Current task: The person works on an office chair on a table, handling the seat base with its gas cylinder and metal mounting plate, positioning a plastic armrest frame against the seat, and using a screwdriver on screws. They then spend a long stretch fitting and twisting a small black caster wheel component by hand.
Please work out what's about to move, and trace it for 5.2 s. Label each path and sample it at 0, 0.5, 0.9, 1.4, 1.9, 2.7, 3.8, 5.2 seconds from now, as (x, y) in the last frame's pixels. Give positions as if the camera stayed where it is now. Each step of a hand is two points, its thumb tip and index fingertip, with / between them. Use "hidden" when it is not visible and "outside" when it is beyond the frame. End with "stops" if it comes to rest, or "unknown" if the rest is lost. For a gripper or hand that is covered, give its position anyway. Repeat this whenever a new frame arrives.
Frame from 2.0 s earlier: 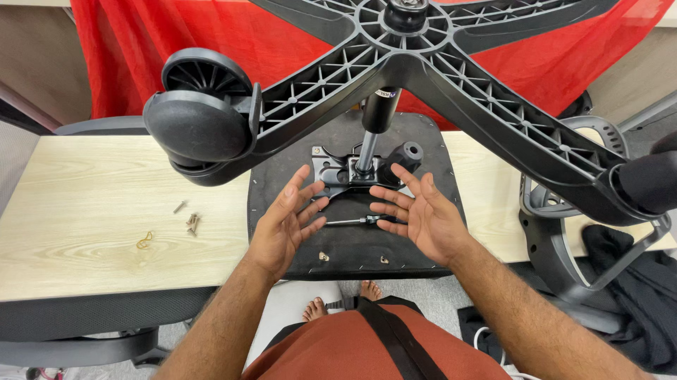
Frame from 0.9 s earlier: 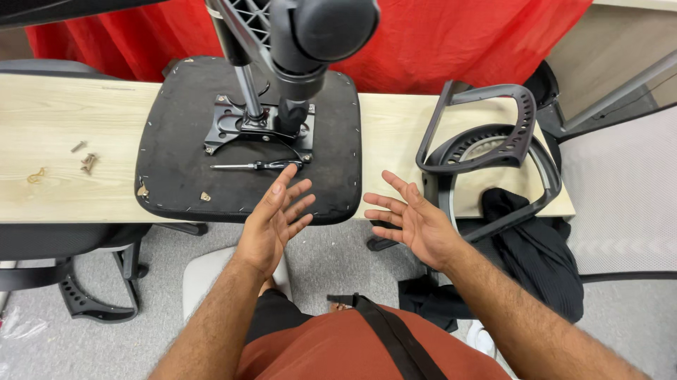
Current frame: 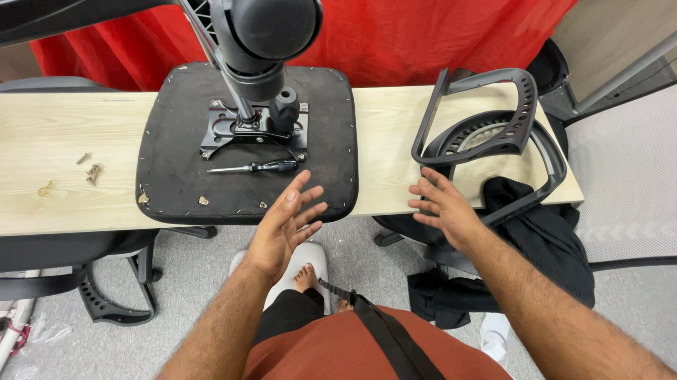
black plastic armrest frame with holes: (476, 118) (483, 122) (482, 123) (478, 121) (443, 132) (415, 158) (208, 173) (219, 140)
left hand: (292, 192)/(304, 175) (284, 203)/(298, 185) (286, 228)/(303, 209) (272, 218)/(295, 200) (226, 187)/(261, 176) (224, 164)/(249, 156) (125, 196)/(98, 192) (178, 210)/(172, 197)
right hand: (424, 179)/(425, 172) (428, 187)/(443, 145) (435, 186)/(440, 161) (447, 158)/(466, 143) (456, 146)/(478, 130) (514, 225)/(511, 211) (376, 174)/(371, 135) (329, 134)/(314, 102)

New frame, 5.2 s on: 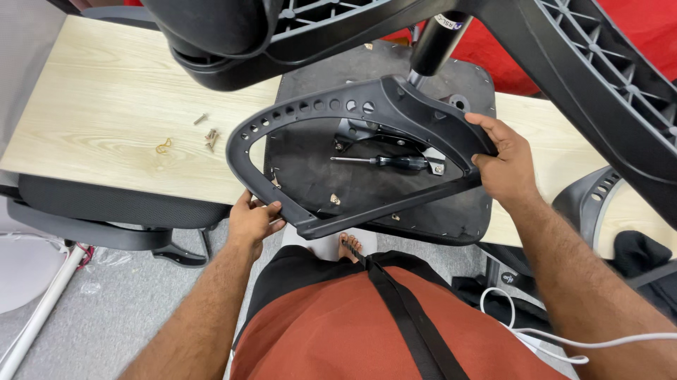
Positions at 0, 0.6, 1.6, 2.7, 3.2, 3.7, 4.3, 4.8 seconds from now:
black plastic armrest frame with holes: (360, 153) (354, 157) (369, 133) (370, 135) (363, 132) (371, 137) (407, 179) (438, 198)
left hand: (277, 205)/(267, 186) (271, 206)/(260, 194) (278, 181)/(262, 155) (280, 186)/(271, 175) (275, 185)/(269, 175) (282, 192)/(275, 179) (305, 223)/(301, 209) (320, 221)/(317, 211)
right hand: (474, 160)/(466, 120) (466, 163)/(462, 126) (501, 142)/(518, 112) (505, 129)/(515, 92) (504, 134)/(496, 89) (502, 128)/(502, 90) (533, 183)/(540, 153) (573, 218)/(587, 193)

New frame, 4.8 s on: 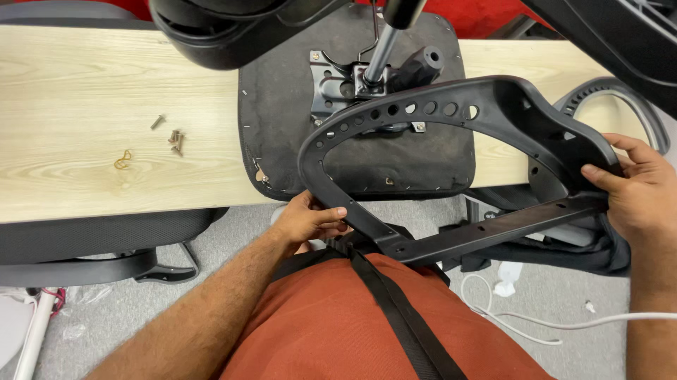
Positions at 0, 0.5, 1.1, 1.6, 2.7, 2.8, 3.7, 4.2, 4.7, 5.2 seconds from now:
black plastic armrest frame with holes: (457, 169) (544, 190) (671, 132) (627, 116) (629, 104) (631, 107) (657, 116) (605, 127) stops
black-handled screwdriver: (389, 128) (389, 128) (389, 128) (389, 128) (389, 128) (389, 128) (389, 128) (368, 132) (373, 144) (378, 148)
left hand: (343, 210)/(334, 200) (407, 212)/(402, 196) (387, 176)/(377, 168) (379, 170)/(369, 160) (365, 167)/(355, 160) (364, 167)/(353, 159) (326, 166)/(312, 150) (336, 189)/(324, 143) (292, 225)/(283, 178) (278, 216)/(269, 179)
right hand: (587, 168)/(597, 142) (662, 207)/(673, 192) (671, 212)/(669, 204) (600, 244)/(615, 243) (605, 188)/outside (610, 183)/outside (569, 130)/(607, 115) (402, 163)/(396, 130) (403, 160)/(398, 140) (404, 169)/(404, 149)

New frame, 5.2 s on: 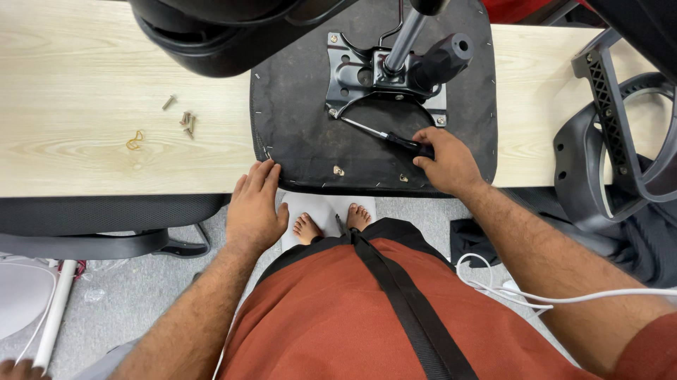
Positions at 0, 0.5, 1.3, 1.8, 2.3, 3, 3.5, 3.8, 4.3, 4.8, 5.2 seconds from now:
black-handled screwdriver: (389, 137) (390, 136) (394, 141) (390, 146) (388, 148) (376, 152) (373, 153) (379, 140) (315, 158) (304, 163) (301, 163)
small metal screw: (267, 155) (267, 155) (272, 175) (272, 173) (271, 175) (276, 178) (276, 176) stops
left hand: (282, 204)/(274, 165) (275, 208)/(274, 166) (276, 180)/(279, 174) (273, 177)/(273, 173) (275, 179)/(276, 177) (280, 181)/(275, 181) (281, 178)/(275, 177) stops
right hand: (416, 161)/(417, 140) (416, 160)/(418, 139) (400, 154)/(405, 131) (398, 162)/(397, 137) (396, 164)/(395, 141) (365, 166)/(370, 144) (355, 169)/(362, 146) (360, 151)/(371, 132) (308, 171)/(307, 146) (294, 177)/(294, 154) (288, 174)/(287, 147)

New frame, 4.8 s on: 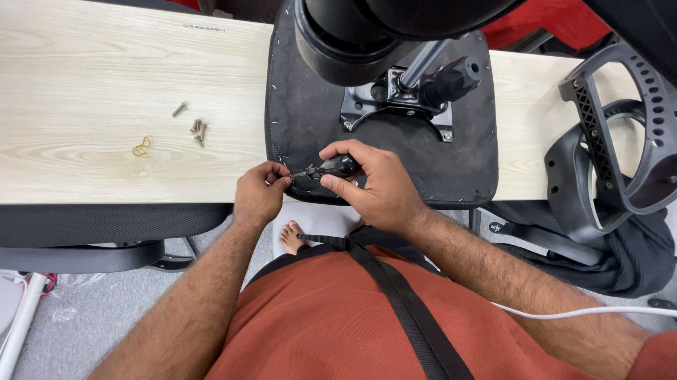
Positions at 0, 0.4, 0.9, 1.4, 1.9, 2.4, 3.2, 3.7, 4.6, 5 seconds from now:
black-handled screwdriver: (326, 168) (323, 167) (318, 156) (306, 161) (300, 155) (296, 153) (305, 156) (308, 157) (311, 162) (315, 160)
small metal screw: (290, 176) (291, 179) (296, 185) stops
left hand: (288, 180)/(288, 180) (290, 182)/(289, 181) (291, 193)/(291, 184) (295, 162)/(310, 118) (314, 176)/(311, 147) (321, 175)/(298, 151) (329, 222)/(309, 219) (333, 255)/(352, 247) (224, 309)/(232, 312) (237, 328)/(236, 324)
right hand: (325, 181)/(323, 158) (320, 178)/(318, 152) (312, 174)/(312, 133) (313, 176)/(306, 138) (302, 187)/(305, 150) (298, 189)/(300, 148) (304, 175)/(299, 149) (305, 180)/(301, 149) (312, 183)/(306, 154) (315, 179)/(309, 154)

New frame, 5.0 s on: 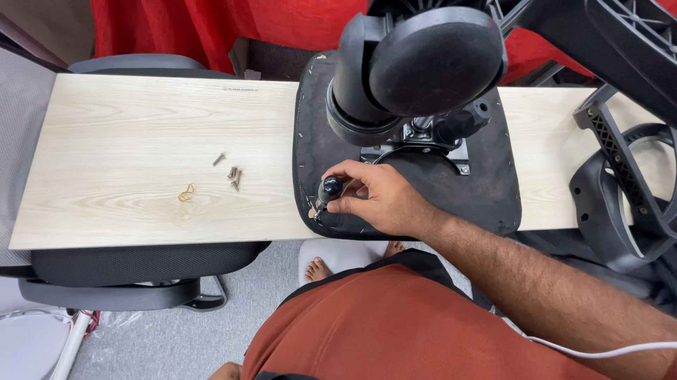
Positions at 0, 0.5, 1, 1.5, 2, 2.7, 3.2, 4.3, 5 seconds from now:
left hand: (259, 362)/(257, 358) (243, 348)/(244, 345) (234, 348)/(247, 343) (258, 332)/(240, 342) (231, 367)/(243, 354) (235, 329)/(233, 329) (258, 345)/(257, 331) (248, 267)/(253, 232) (328, 196)/(334, 180)
right hand: (330, 207)/(323, 185) (329, 206)/(323, 183) (332, 206)/(326, 184) (332, 208)/(325, 184) (331, 209)/(326, 185) (331, 211)/(325, 187) (333, 210)/(327, 188) (332, 205)/(319, 176) (324, 210)/(315, 170)

